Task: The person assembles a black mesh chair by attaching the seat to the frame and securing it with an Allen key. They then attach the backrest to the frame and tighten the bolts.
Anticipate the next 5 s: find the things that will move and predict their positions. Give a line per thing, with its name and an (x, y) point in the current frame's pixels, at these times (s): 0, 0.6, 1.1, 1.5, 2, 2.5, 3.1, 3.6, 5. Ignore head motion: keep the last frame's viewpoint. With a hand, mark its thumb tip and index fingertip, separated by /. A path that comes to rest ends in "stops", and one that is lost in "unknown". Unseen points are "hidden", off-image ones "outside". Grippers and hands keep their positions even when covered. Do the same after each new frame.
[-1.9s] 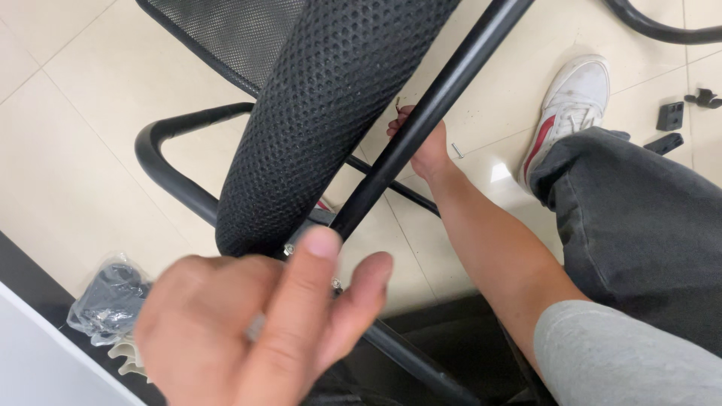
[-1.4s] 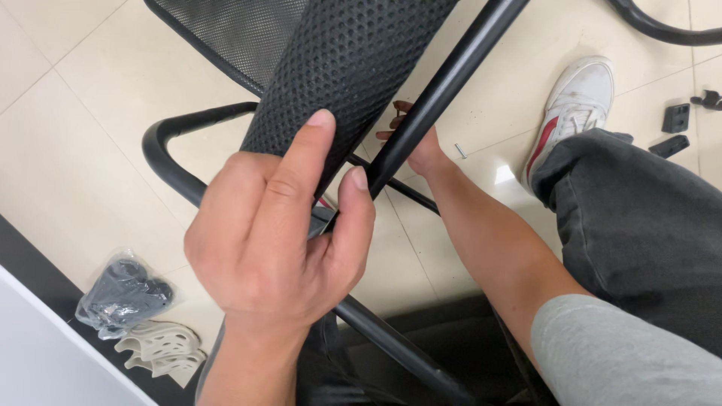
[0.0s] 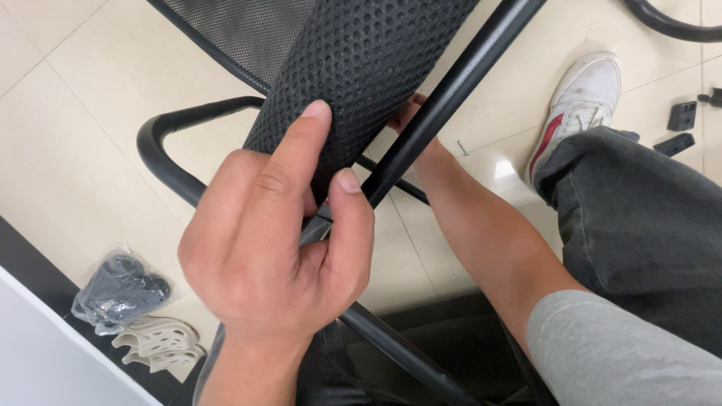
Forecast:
right hand: (402, 92)/(392, 93) (401, 89)/(384, 91) (397, 91)/(390, 86) (402, 107)/(387, 90) (400, 100)/(393, 93) (399, 102)/(389, 101) (393, 101)/(386, 92) (395, 92)/(382, 88) (386, 110)/(379, 100)

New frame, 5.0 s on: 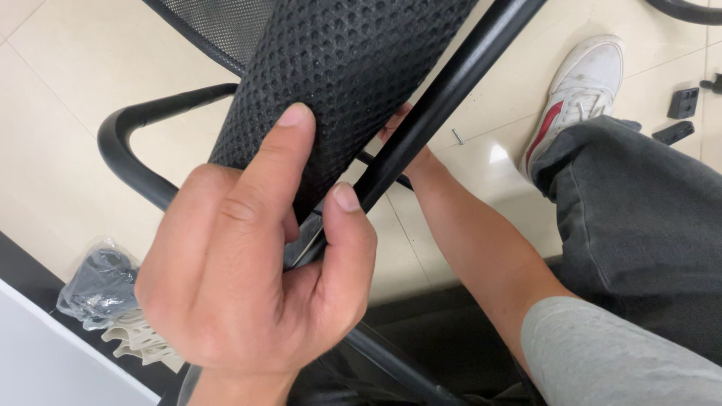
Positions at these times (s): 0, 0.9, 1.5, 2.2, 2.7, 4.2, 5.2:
black mesh padded seat cushion: (344, 62) (357, 59) (349, 65) (341, 72) (343, 69) (343, 70) (321, 72)
left hand: (327, 177)/(292, 117) (334, 175)/(297, 119) (329, 175)/(291, 115) (326, 177)/(291, 122) (326, 177)/(295, 120) (322, 182)/(290, 130) (301, 197)/(252, 110)
right hand: (378, 102)/(371, 92) (386, 68)/(375, 63) (394, 56)/(378, 51) (381, 104)/(381, 97) (373, 71)/(370, 58) (386, 70)/(381, 57) (383, 103)/(382, 106)

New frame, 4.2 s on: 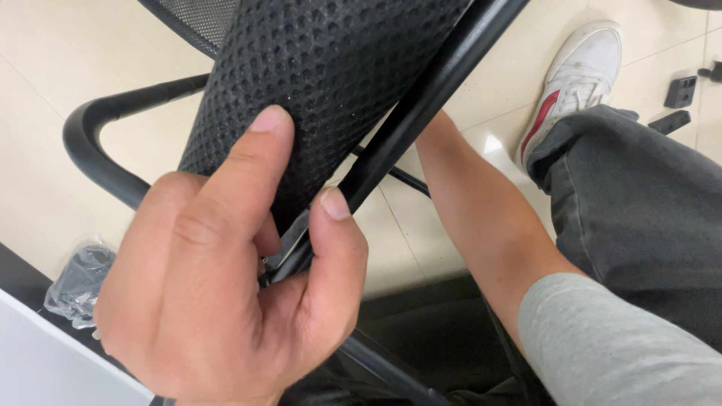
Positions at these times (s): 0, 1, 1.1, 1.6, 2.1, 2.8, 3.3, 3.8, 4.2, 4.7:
black mesh padded seat cushion: (322, 62) (299, 65) (288, 61) (311, 35) outside outside (375, 4) outside (386, 6) (377, 10)
left hand: (303, 183)/(264, 128) (284, 199)/(223, 107) (289, 188)/(200, 94) (296, 191)/(209, 143) (310, 191)/(218, 188) (310, 193)/(160, 112) (303, 218)/(211, 130) (298, 219)/(204, 122) (309, 223)/(213, 118) (301, 222)/(206, 114)
right hand: (377, 63)/(371, 50) (374, 97)/(373, 100) (375, 99)/(381, 91) outside outside outside outside (450, 2)/outside outside outside

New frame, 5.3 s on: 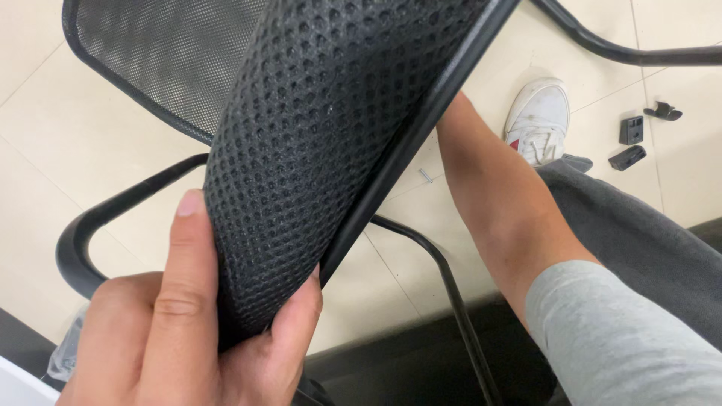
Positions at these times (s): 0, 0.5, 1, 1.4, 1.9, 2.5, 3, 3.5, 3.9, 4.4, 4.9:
black mesh padded seat cushion: (332, 101) (322, 105) (334, 106) (329, 104) (335, 107) (325, 108) (333, 108) (335, 111) (333, 114) (321, 122) (336, 128)
left hand: (282, 290)/(180, 208) (281, 287)/(180, 205) (287, 292)/(186, 208) (282, 288)/(182, 209) (291, 287)/(189, 206) (285, 286)/(185, 205) (292, 291)/(194, 211) (291, 295)/(192, 210) (290, 292)/(187, 208) (289, 285)/(196, 212) (281, 282)/(210, 221)
right hand: (406, 32)/(391, 26) (439, 52)/(432, 46) (415, 26)/(399, 19) (455, 30)/(442, 20) (414, 33)/(396, 26) (448, 36)/(429, 31) (432, 40)/(415, 32) (449, 33)/(438, 27) (452, 46)/(437, 39) (431, 158)/(438, 152) (418, 166)/(428, 161)

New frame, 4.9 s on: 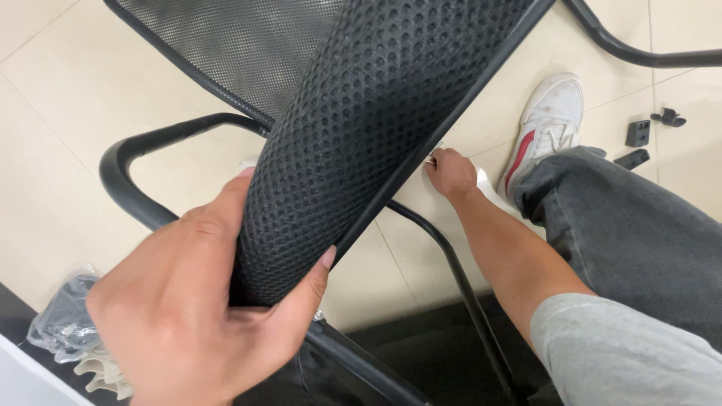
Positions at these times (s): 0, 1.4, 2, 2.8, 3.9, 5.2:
black mesh padded seat cushion: (372, 101) (355, 112) (332, 105) (362, 89) (341, 78) (338, 108)
metal Allen key: (431, 159) hidden (413, 198) (481, 188) (468, 188) (455, 177)
silver bolt: hidden hidden (424, 199) (388, 213) (388, 184) (381, 184)
left hand: (304, 249)/(245, 182) (304, 244)/(232, 176) (313, 210)/(254, 168) (335, 218)/(268, 159) (321, 209)/(248, 149) (326, 211)/(266, 164)
right hand: (424, 164)/(434, 160) (430, 117)/(438, 111) (426, 198)/(425, 177) (412, 200)/(424, 197) (403, 185)/(408, 180) (394, 183)/(403, 175)

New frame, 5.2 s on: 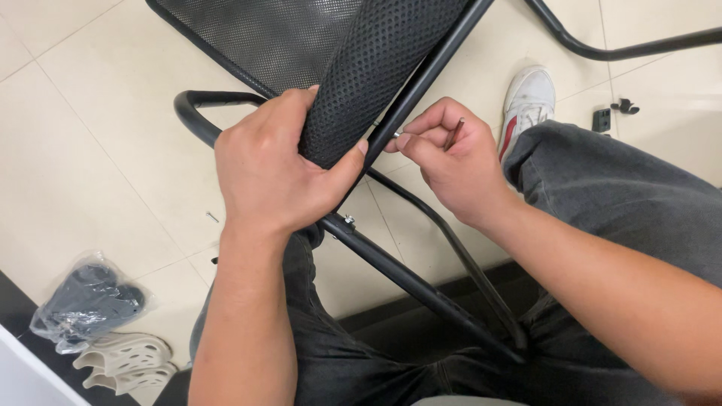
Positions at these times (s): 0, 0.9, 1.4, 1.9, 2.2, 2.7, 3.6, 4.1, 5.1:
black mesh padded seat cushion: (380, 51) (369, 60) (377, 64) (396, 61) (406, 58) (379, 55) (374, 60) (381, 59) (380, 65)
metal Allen key: (455, 133) (446, 138) (448, 134) (449, 128) (447, 118) (405, 159) (421, 163) (413, 176) (402, 169)
silver bolt: (396, 135) (377, 122) (380, 121) (397, 141) (401, 136) (383, 138) stops
left hand: (359, 140)/(318, 93) (352, 141)/(313, 109) (357, 142)/(318, 107) (364, 158)/(327, 87) (341, 126)/(326, 77) (343, 137)/(313, 74) (341, 134)/(316, 78) (352, 151)/(318, 77) (355, 152)/(320, 77)
right hand: (405, 139)/(412, 133) (395, 143)/(406, 141) (399, 139)/(400, 135) (412, 128)/(407, 141) (434, 124)/(413, 136) (403, 170)/(396, 159) (415, 165)/(410, 148) (415, 156)/(406, 146) (412, 145)/(411, 139)

